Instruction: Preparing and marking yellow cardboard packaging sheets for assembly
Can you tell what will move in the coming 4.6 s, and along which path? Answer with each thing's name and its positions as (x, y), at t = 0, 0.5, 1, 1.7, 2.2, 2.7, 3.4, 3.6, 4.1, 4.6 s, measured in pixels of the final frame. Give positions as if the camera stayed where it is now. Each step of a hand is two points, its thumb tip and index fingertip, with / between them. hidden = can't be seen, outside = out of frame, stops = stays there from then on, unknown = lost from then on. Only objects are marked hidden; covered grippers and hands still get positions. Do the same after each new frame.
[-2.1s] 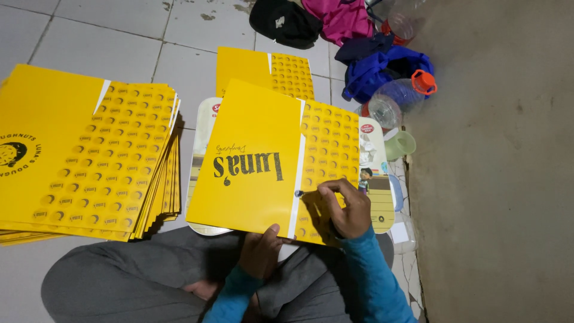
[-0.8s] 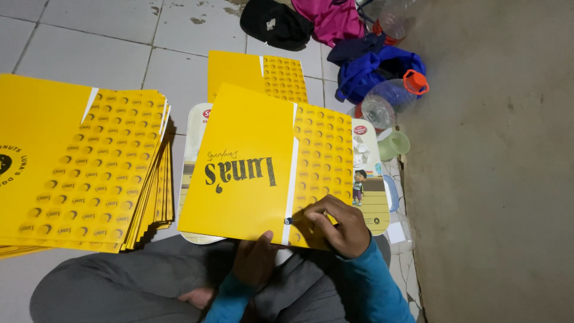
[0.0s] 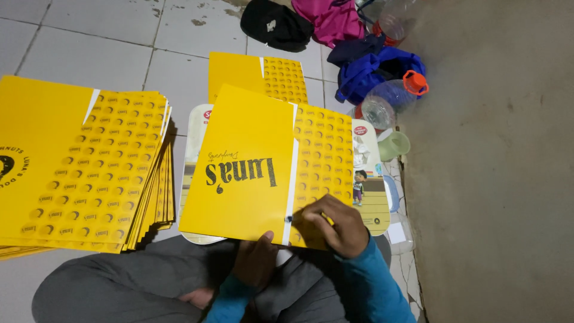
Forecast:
small blue-tipped glue brush: (300, 216) (307, 169) (304, 205) (307, 138) (321, 209) (303, 247) (296, 251) (300, 243) (297, 253) (311, 234)
left hand: (271, 231)/(279, 223) (271, 232)/(272, 237) (271, 231)/(269, 256) (272, 232)/(272, 238) (268, 229)/(275, 229) (268, 242)/(274, 237) (267, 236)/(288, 255) (266, 235)/(286, 257) (266, 234)/(284, 257) (267, 231)/(273, 248)
right hand: (309, 213)/(305, 213) (313, 169)/(311, 167) (316, 198)/(310, 199) (314, 136)/(312, 135) (338, 210)/(332, 206) (323, 256)/(317, 250) (314, 259)/(306, 255) (317, 252)/(310, 248) (315, 264)/(307, 260) (332, 246)/(327, 243)

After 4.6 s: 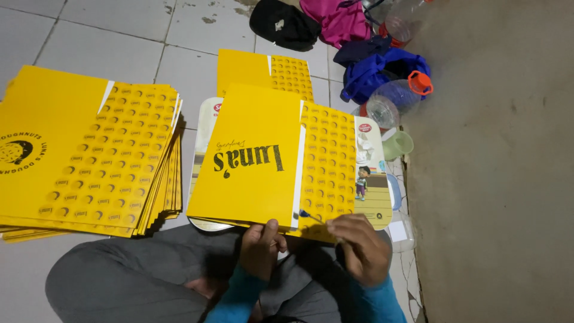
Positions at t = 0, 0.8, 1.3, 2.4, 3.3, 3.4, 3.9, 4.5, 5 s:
small blue-tipped glue brush: (317, 220) (305, 247) (310, 236) (394, 201) (389, 204) (387, 204) (414, 203) (343, 232) (321, 235)
right hand: (337, 233)/(332, 228) (322, 275)/(315, 262) (326, 265)/(320, 252) (398, 199)/(396, 198) (397, 203)/(396, 204) (395, 204)/(393, 204) (429, 208)/(424, 206) (367, 231)/(362, 230) (342, 246)/(339, 241)

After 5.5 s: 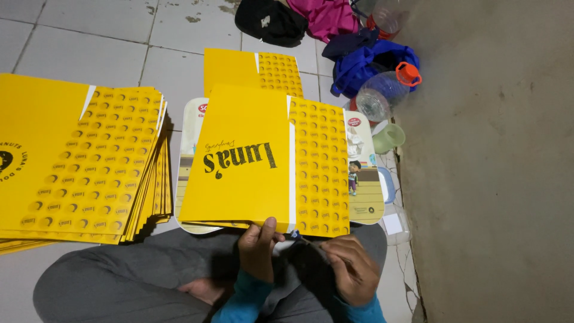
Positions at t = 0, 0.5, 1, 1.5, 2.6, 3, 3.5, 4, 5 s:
small blue-tipped glue brush: (308, 241) (304, 240) (304, 239) (317, 237) (312, 207) (312, 212) (422, 196) (400, 218) hidden
left hand: (271, 219)/(274, 234) (272, 219)/(276, 234) (273, 219)/(276, 237) (271, 220)/(275, 236) (273, 221)/(283, 238) (273, 221)/(283, 237) (266, 222)/(275, 234) (260, 222)/(267, 221) (271, 219)/(277, 217)
right hand: (329, 252)/(326, 245) (321, 255)/(318, 249) (322, 258)/(321, 250) (336, 253)/(333, 248) (326, 208)/(322, 207) (324, 214)/(320, 214) (434, 209)/(436, 208) (404, 226)/(408, 227) (372, 160)/(378, 148)

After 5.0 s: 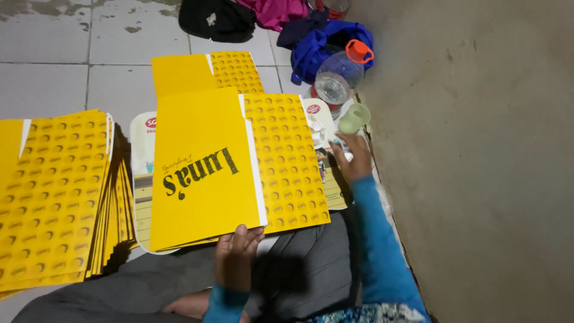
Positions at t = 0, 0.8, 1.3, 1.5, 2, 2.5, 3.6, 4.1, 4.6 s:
left hand: (239, 227)/(248, 223) (245, 224)/(252, 231) (247, 225)/(251, 233) (245, 224)/(251, 233) (249, 224)/(248, 235) (243, 225)/(251, 227) (257, 237)/(253, 242) (244, 231)/(246, 236) (236, 228)/(244, 233)
right hand: (334, 147)/(338, 134) (267, 255)/(267, 238) (262, 252)/(263, 235) (260, 248)/(261, 234) (262, 251)/(261, 236) (267, 253)/(263, 238) (352, 188)/(353, 176) (345, 186)/(344, 183) (352, 183)/(350, 181)

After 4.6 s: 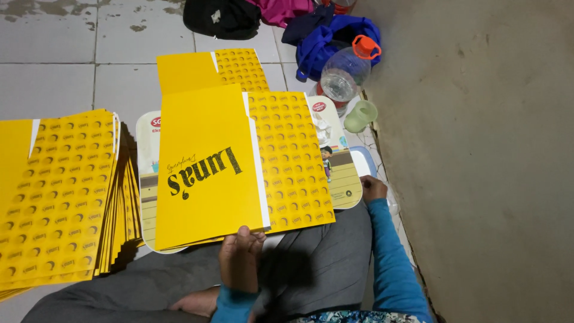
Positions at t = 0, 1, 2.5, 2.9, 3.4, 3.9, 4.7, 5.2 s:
left hand: (242, 229)/(250, 234) (241, 231)/(251, 233) (249, 231)/(248, 212) (244, 229)/(239, 213) (254, 234)/(248, 243) (251, 228)/(247, 236) (262, 238)/(251, 230) (260, 239)/(256, 242)
right hand: (359, 183)/(357, 180) (320, 128)/(320, 126) (298, 229)/(288, 222) (299, 225)/(293, 214) (296, 231)/(299, 209) (297, 230)/(299, 209) (300, 234)/(293, 211) (295, 236)/(302, 211)

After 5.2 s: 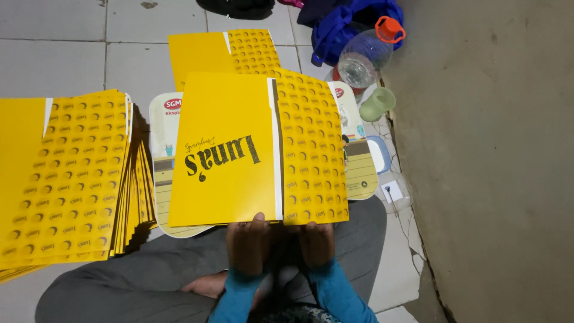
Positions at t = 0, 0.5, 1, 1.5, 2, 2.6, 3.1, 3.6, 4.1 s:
right hand: (305, 225)/(313, 200) (300, 222)/(306, 206) (305, 217)/(305, 202) (304, 224)/(303, 198) (303, 221)/(299, 199) (292, 221)/(307, 191) (283, 217)/(283, 197) stops

